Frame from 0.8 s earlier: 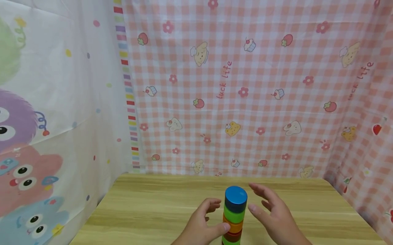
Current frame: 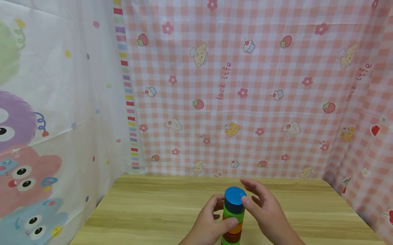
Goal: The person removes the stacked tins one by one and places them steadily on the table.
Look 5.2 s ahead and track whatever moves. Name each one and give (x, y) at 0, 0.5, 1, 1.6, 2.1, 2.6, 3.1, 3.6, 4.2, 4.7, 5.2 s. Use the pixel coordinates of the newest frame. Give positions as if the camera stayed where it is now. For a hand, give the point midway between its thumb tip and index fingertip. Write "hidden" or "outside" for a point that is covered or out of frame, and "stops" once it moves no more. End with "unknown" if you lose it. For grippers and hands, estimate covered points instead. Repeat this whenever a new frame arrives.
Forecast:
blue round tin: (235, 199) (235, 199) (235, 200) (236, 199) (242, 196) (250, 189) (255, 186) (253, 187) (249, 190) (247, 194) (245, 197)
right hand: (238, 182) (238, 182) (235, 186) (230, 191) (235, 187) (243, 182) (248, 180) (247, 181) (244, 184) (242, 187) (240, 190)

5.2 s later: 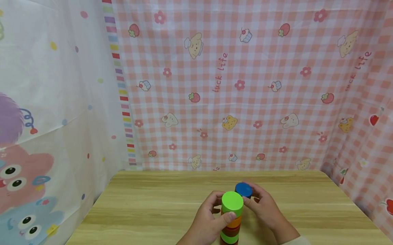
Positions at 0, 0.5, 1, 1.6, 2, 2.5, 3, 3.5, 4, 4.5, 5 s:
blue round tin: (243, 191) (243, 194) (244, 196) (244, 198) (245, 202) (244, 205) (245, 207) stops
right hand: (238, 184) (238, 188) (239, 190) (237, 194) (235, 198) (233, 201) (232, 202) (239, 193) (242, 182) (240, 179) (236, 182)

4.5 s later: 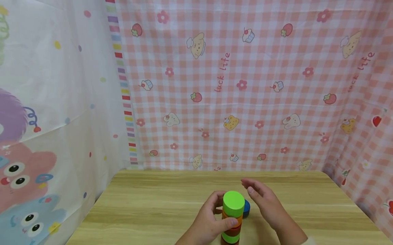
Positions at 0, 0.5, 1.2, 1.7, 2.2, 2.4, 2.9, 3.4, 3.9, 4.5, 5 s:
green round tin: (233, 203) (233, 203) (233, 203) (234, 203) (235, 203) (235, 202) (239, 200) (245, 195) (251, 190) (258, 189) (261, 190)
right hand: (242, 179) (237, 182) (227, 193) (226, 197) (227, 195) (227, 195) (232, 193) (238, 187) (243, 184) (250, 183) (253, 183)

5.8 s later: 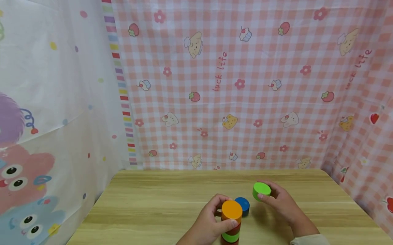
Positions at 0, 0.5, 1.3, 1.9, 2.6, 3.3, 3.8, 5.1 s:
green round tin: (262, 191) (263, 194) (262, 198) (261, 203) (261, 204) (256, 201) stops
right hand: (254, 184) (255, 187) (255, 191) (253, 196) (253, 199) (254, 194) (256, 181) (232, 188)

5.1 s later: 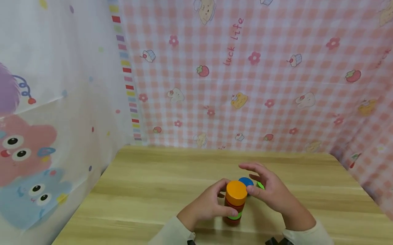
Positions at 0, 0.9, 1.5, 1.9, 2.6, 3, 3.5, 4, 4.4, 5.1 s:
orange round tin: (236, 193) (236, 191) (237, 190) (239, 187) (247, 180) (254, 176) (264, 171) (275, 169) (280, 171) (284, 177)
right hand: (239, 172) (232, 186) (233, 186) (234, 183) (243, 176) (249, 171) (258, 167) (268, 164) (274, 166) (276, 172)

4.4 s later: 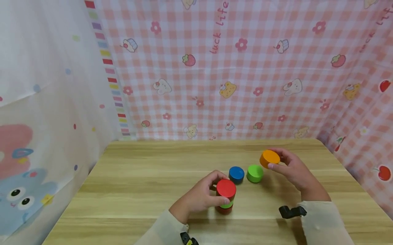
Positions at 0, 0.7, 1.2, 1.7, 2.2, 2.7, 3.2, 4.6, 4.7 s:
orange round tin: (270, 159) (273, 166) (275, 168) (274, 171) (274, 172) (274, 173) (274, 173) hidden hidden
right hand: (264, 155) (266, 161) (268, 163) (268, 167) (267, 168) (268, 167) (270, 151) (240, 159) (237, 161)

